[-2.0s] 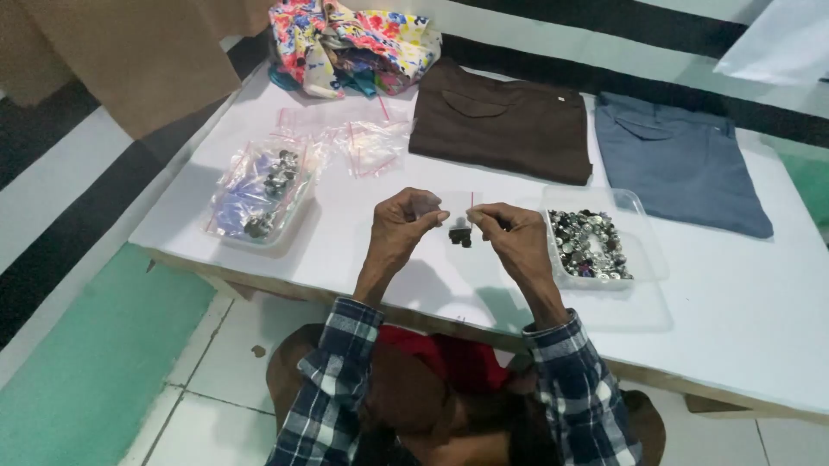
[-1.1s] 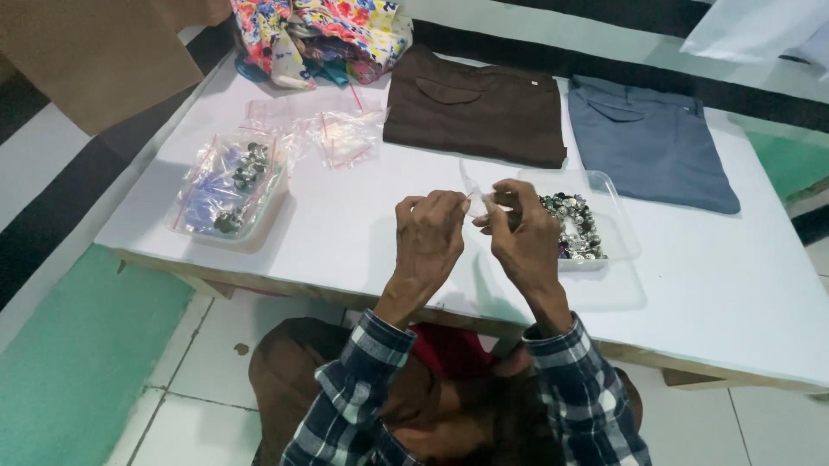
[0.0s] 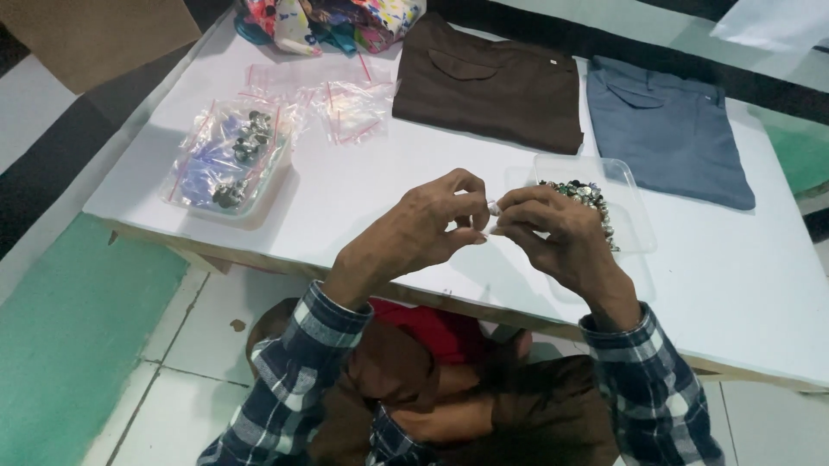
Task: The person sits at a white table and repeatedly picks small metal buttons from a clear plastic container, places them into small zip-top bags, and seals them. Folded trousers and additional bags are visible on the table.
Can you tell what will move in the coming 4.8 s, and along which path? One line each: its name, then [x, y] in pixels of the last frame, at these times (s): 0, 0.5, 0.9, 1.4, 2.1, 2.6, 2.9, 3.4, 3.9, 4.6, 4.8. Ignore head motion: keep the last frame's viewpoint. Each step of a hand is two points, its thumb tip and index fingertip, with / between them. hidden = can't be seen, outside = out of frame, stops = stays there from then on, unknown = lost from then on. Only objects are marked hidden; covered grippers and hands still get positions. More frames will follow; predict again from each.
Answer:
small clear zip-top bag: [491, 217] [490, 225] [484, 226] [470, 236] [419, 209] [425, 212] [431, 211] [429, 212] [412, 211] [429, 216] [415, 210]
dark metal button: hidden hidden hidden [452, 211] [452, 211] [451, 214] [465, 196] [438, 203] hidden hidden hidden
dark metal button: hidden [447, 190] [447, 190] [447, 190] [447, 190] [447, 190] [447, 190] [451, 197] [454, 202] [439, 204] hidden
left hand: [482, 237]/[481, 233] [477, 244]/[483, 235] [472, 243]/[480, 237] [449, 250]/[468, 244] [402, 219]/[408, 214] [416, 215]/[418, 211] [423, 212]/[426, 205] [426, 215]/[429, 206] [409, 206]/[412, 201] [425, 209]/[425, 205] [410, 205]/[409, 202]
right hand: [498, 227]/[500, 225] [499, 236]/[494, 232] [512, 235]/[491, 231] [488, 248]/[473, 242] [473, 222]/[467, 206] [459, 223]/[456, 213] [468, 210]/[468, 198] [451, 200]/[441, 191] [461, 208]/[455, 195] [450, 197]/[442, 182] [468, 201]/[462, 187]

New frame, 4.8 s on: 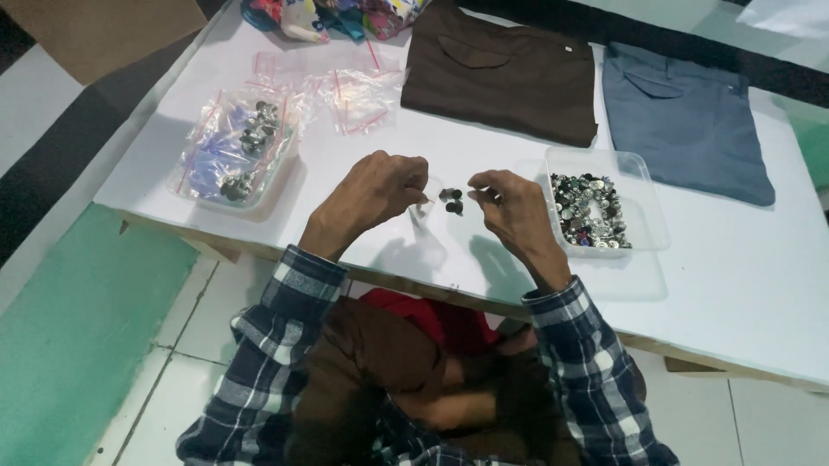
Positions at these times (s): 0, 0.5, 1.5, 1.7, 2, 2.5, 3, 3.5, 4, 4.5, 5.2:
dark metal button: [457, 208] [457, 208] [457, 208] [463, 204] [462, 214] [457, 212] [443, 210] [450, 210] [429, 191] hidden hidden
dark metal button: [456, 194] [456, 194] [456, 194] [456, 194] [456, 194] [456, 194] [456, 194] [455, 194] [455, 195] [454, 195] [433, 185]
right hand: [478, 193]/[471, 180] [474, 208]/[471, 201] [476, 190]/[471, 182] [465, 205]/[463, 198] [475, 187]/[473, 183] [460, 213]/[463, 209] [464, 206]/[466, 199] [452, 206]/[450, 193] [430, 195]/[432, 176] [458, 197]/[453, 193] [438, 184]/[431, 154]

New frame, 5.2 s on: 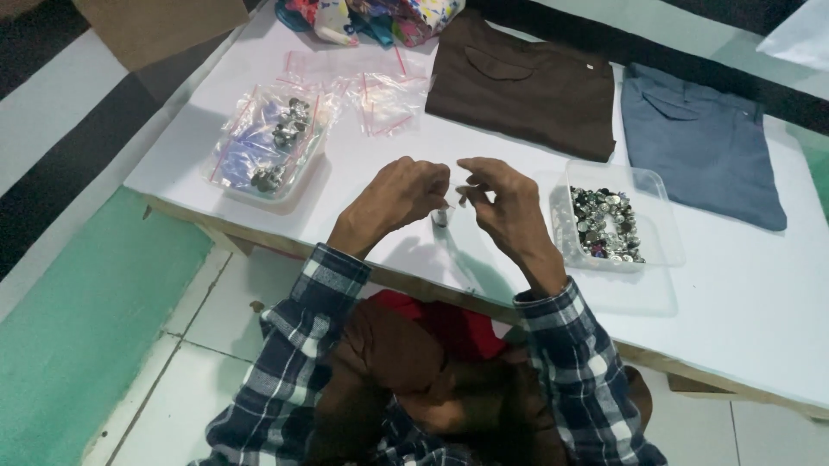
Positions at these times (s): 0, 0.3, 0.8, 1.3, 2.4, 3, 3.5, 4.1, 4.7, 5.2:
small clear zip-top bag: [442, 211] [433, 209] [439, 212] [477, 210] [448, 235] [381, 181] [282, 146] [276, 141] [288, 135] [288, 135]
left hand: [438, 202]/[442, 195] [429, 200]/[429, 195] [436, 203]/[437, 197] [479, 234]/[468, 156] [457, 224]/[461, 216] [364, 160]/[362, 158] [251, 132]/[239, 124] [250, 133]/[252, 121] [284, 93]/[267, 79] [603, 220]/[626, 214]
right hand: [464, 189]/[460, 159] [466, 208]/[461, 200] [455, 190]/[449, 179] [483, 225]/[479, 213] [459, 217]/[459, 218] [396, 194]/[398, 178] [297, 141]/[310, 118] [286, 158]/[283, 133] [441, 151]/[450, 120] [615, 221]/[610, 217]

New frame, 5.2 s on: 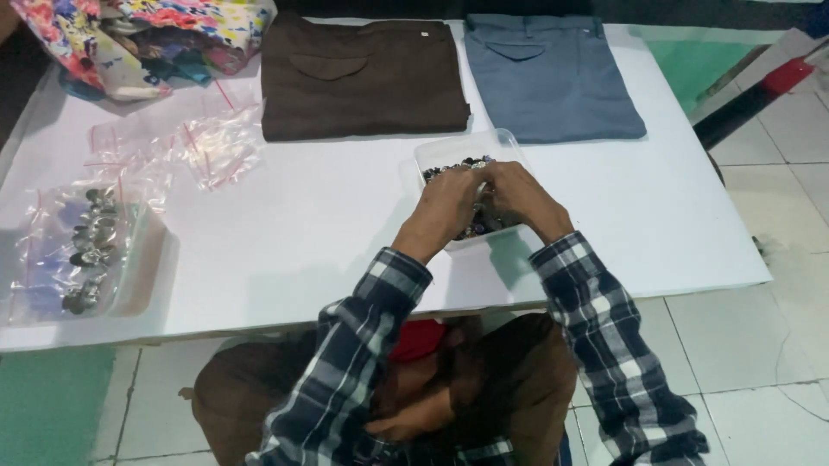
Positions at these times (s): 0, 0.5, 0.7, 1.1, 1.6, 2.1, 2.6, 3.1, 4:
left hand: [469, 196]/[487, 182] [452, 206]/[461, 205] [457, 201]/[468, 197] [465, 200]/[475, 183] [456, 190]/[476, 167] [463, 201]/[478, 187] [469, 203]/[475, 203] [477, 182]/[487, 172] [473, 173]/[476, 162]
right hand: [481, 192]/[477, 189] [488, 201]/[476, 196] [487, 192]/[474, 185] [491, 186]/[477, 181] [475, 223]/[471, 207] [491, 184]/[485, 177] [495, 194]/[487, 191] [493, 174]/[485, 177] [492, 188]/[487, 185]

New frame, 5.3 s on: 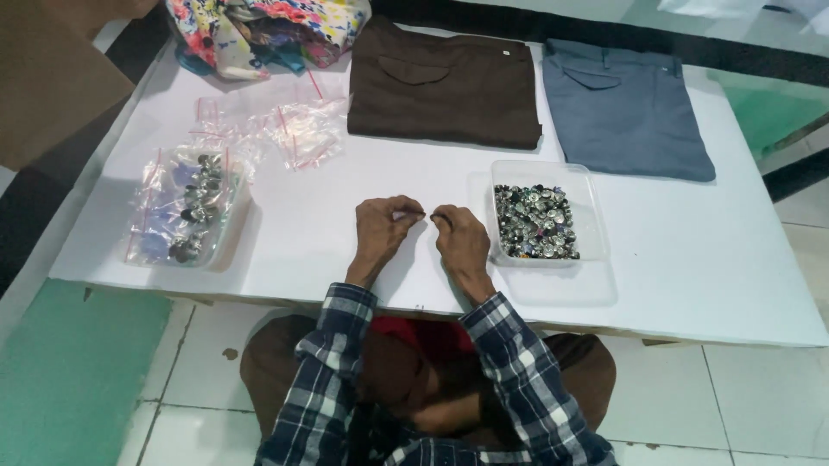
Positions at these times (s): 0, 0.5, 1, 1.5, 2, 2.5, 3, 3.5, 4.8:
dark metal button: hidden hidden hidden hidden hidden [560, 205] [496, 203] [431, 216] [434, 210]
dark metal button: hidden hidden hidden hidden hidden [571, 205] [503, 202] [440, 220] [443, 217]
left hand: [421, 214]/[425, 207] [428, 224]/[428, 206] [512, 211]/[520, 207] [529, 211]/[528, 220] [547, 207]/[554, 207] [565, 215]/[572, 200] [500, 212]/[501, 196] [424, 224]/[430, 217] [511, 218]/[519, 194]
right hand: [439, 217]/[435, 212] [443, 221]/[442, 203] [575, 231]/[556, 225] [569, 219]/[558, 215] [569, 213]/[565, 204] [574, 207]/[574, 198] [506, 203]/[506, 193] [445, 230]/[442, 224] [537, 213]/[536, 206]

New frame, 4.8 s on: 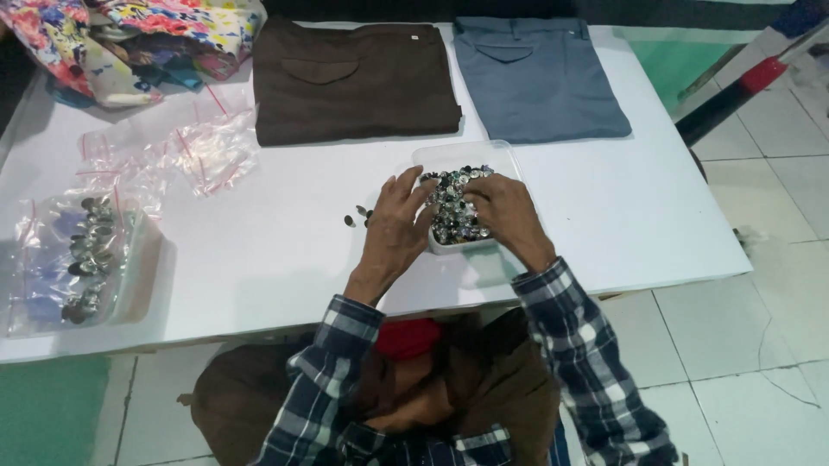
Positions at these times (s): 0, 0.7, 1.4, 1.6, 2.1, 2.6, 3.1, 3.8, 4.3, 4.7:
shiny metal button: hidden hidden hidden hidden hidden hidden [478, 169] [497, 171] stops
left hand: [435, 207]/[437, 181] [466, 189]/[478, 180] [464, 204]/[467, 202] [463, 192]/[465, 192] [464, 187]/[470, 186] [467, 182]/[478, 174] [476, 171]/[482, 159] [502, 172]/[505, 160] [493, 180]/[496, 162] [496, 186]/[501, 165]
right hand: [465, 196]/[463, 189] [496, 203]/[493, 200] [503, 199]/[493, 197] [496, 206]/[493, 198] [502, 194]/[497, 190] [486, 206]/[485, 207] [494, 183]/[493, 174] [501, 172]/[501, 170] stops

